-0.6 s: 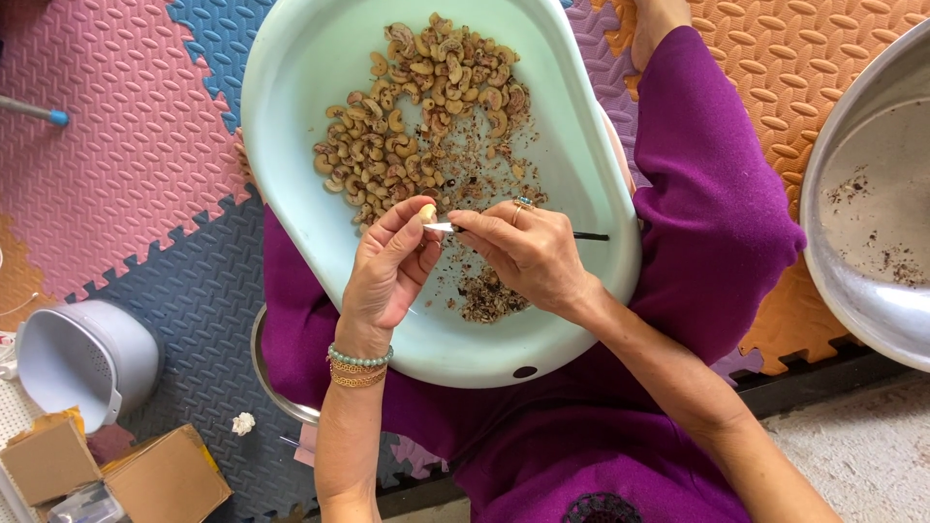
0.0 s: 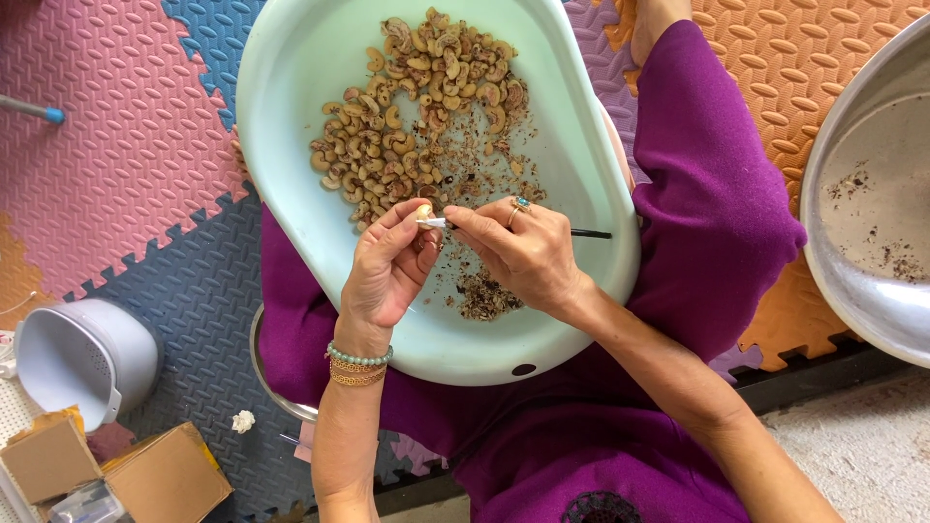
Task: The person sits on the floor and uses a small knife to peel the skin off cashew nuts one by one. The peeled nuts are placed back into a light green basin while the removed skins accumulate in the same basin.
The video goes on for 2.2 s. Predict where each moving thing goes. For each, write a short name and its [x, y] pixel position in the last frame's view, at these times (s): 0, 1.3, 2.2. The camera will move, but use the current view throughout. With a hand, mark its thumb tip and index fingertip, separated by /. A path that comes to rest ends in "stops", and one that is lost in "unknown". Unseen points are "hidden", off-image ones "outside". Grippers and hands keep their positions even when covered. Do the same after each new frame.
small black-handled knife: [516, 228] [515, 228] [529, 208]
left hand: [413, 218]/[425, 204] [416, 218]/[435, 200] [240, 294]/[221, 280]
right hand: [466, 227]/[449, 213] [473, 217]/[455, 206] [499, 190]/[482, 180]

